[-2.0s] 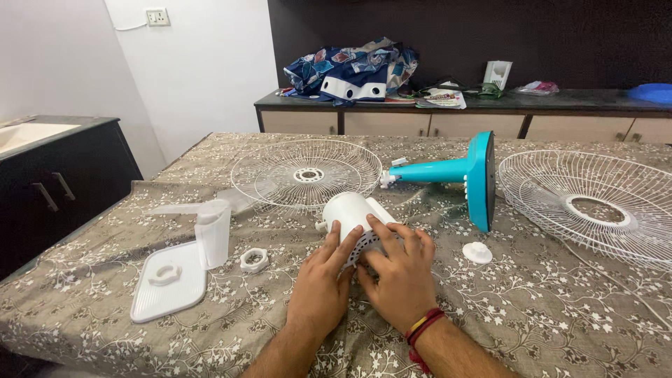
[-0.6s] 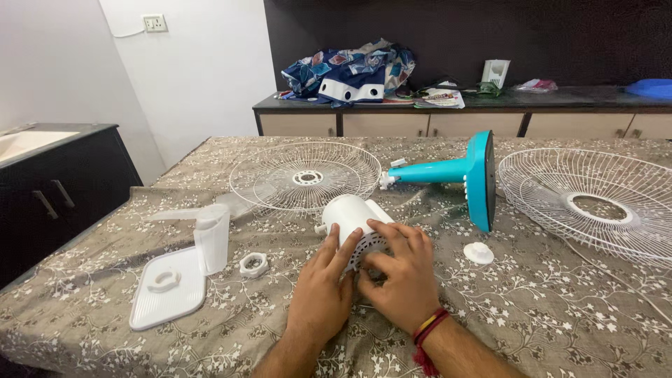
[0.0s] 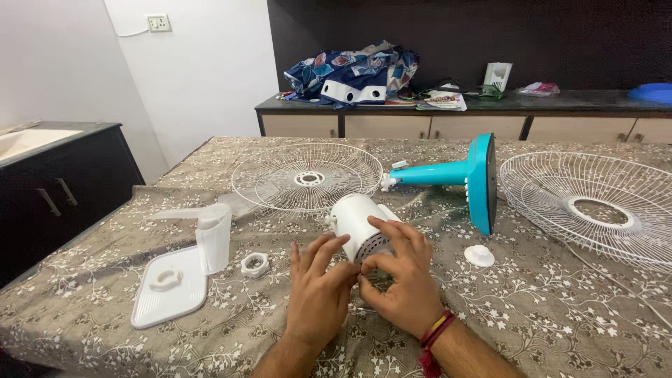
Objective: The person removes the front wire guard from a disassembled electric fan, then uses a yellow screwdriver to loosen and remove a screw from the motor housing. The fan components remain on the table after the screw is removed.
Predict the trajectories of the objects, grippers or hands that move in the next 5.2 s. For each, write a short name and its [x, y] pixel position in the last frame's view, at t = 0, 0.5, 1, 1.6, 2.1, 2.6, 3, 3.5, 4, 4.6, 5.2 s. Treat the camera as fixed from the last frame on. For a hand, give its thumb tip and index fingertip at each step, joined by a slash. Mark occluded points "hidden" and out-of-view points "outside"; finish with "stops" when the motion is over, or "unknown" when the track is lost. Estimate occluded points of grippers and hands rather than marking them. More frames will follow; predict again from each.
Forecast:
white fan motor housing: [363, 226] [372, 231] [374, 230] [373, 234] [371, 231] [372, 234] [359, 230] [356, 232] [358, 234] [349, 233] [360, 232]
left hand: [353, 273]/[357, 271] [349, 271]/[346, 264] [347, 271]/[348, 264] [259, 261]/[258, 262] [319, 265]/[312, 246] [355, 280]/[345, 237] [345, 273]/[320, 228] [336, 272]/[317, 235] [332, 257]/[330, 236] [318, 265]/[304, 229] [344, 260]/[326, 235]
right hand: [365, 281]/[370, 275] [397, 267]/[414, 278] [402, 267]/[404, 262] [398, 271]/[401, 267] [396, 267]/[403, 271] [392, 265]/[391, 278] [364, 267]/[368, 273] [377, 258]/[381, 265] [395, 244]/[382, 227] [389, 255]/[387, 232] [414, 256]/[417, 232]

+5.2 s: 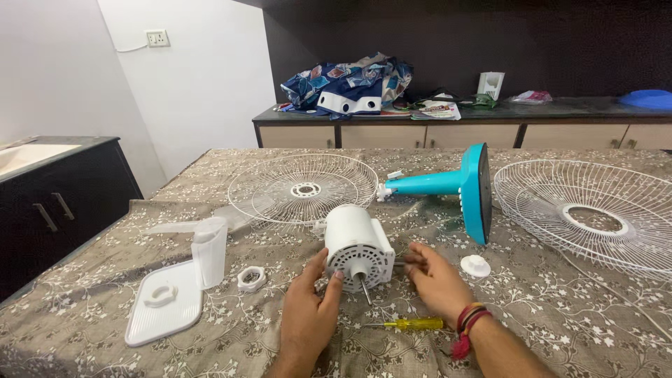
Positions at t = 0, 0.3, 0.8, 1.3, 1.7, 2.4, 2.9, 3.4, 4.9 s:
white fan motor housing: [356, 246] [362, 246] [347, 246] [341, 246] [346, 246] [349, 245] [307, 242] [173, 249] [133, 243]
left hand: [340, 274]/[323, 249] [372, 291]/[325, 248] [349, 296]/[310, 240] [343, 283]/[309, 242] [362, 261]/[316, 246] [356, 278]/[333, 227] [316, 276]/[283, 231] [194, 269]/[142, 247] [150, 247]/[137, 234]
right hand: [411, 268]/[413, 244] [398, 262]/[390, 245] [418, 276]/[412, 261] [408, 282]/[404, 274] [409, 286]/[405, 279] [408, 286]/[404, 279] [405, 284]/[401, 277] [401, 291]/[402, 288] [399, 290]/[400, 286]

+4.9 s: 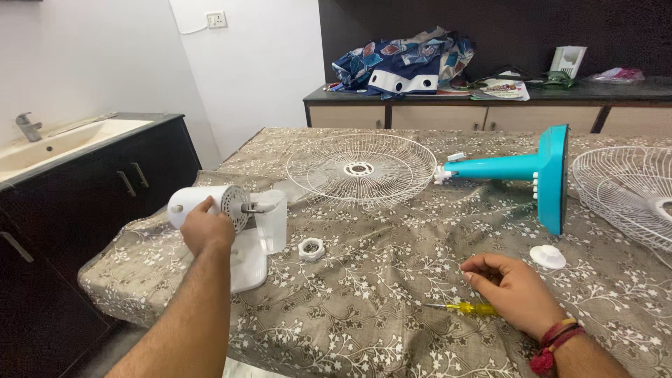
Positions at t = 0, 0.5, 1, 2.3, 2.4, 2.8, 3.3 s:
white round blade cap: [546, 256] [546, 256] [546, 256] [413, 255] [402, 250] [299, 218] [301, 220]
left hand: [222, 214]/[210, 201] [306, 205]/[280, 182] [418, 272]/[417, 251] [423, 272]/[426, 261] [413, 264]/[414, 257] [316, 218]/[311, 217] [310, 228]/[294, 226]
right hand: [464, 274]/[464, 271] [469, 277]/[466, 271] [468, 277]/[465, 270] [438, 274]/[450, 271] [438, 283]/[450, 275] [441, 314]/[448, 301] [443, 308]/[448, 301]

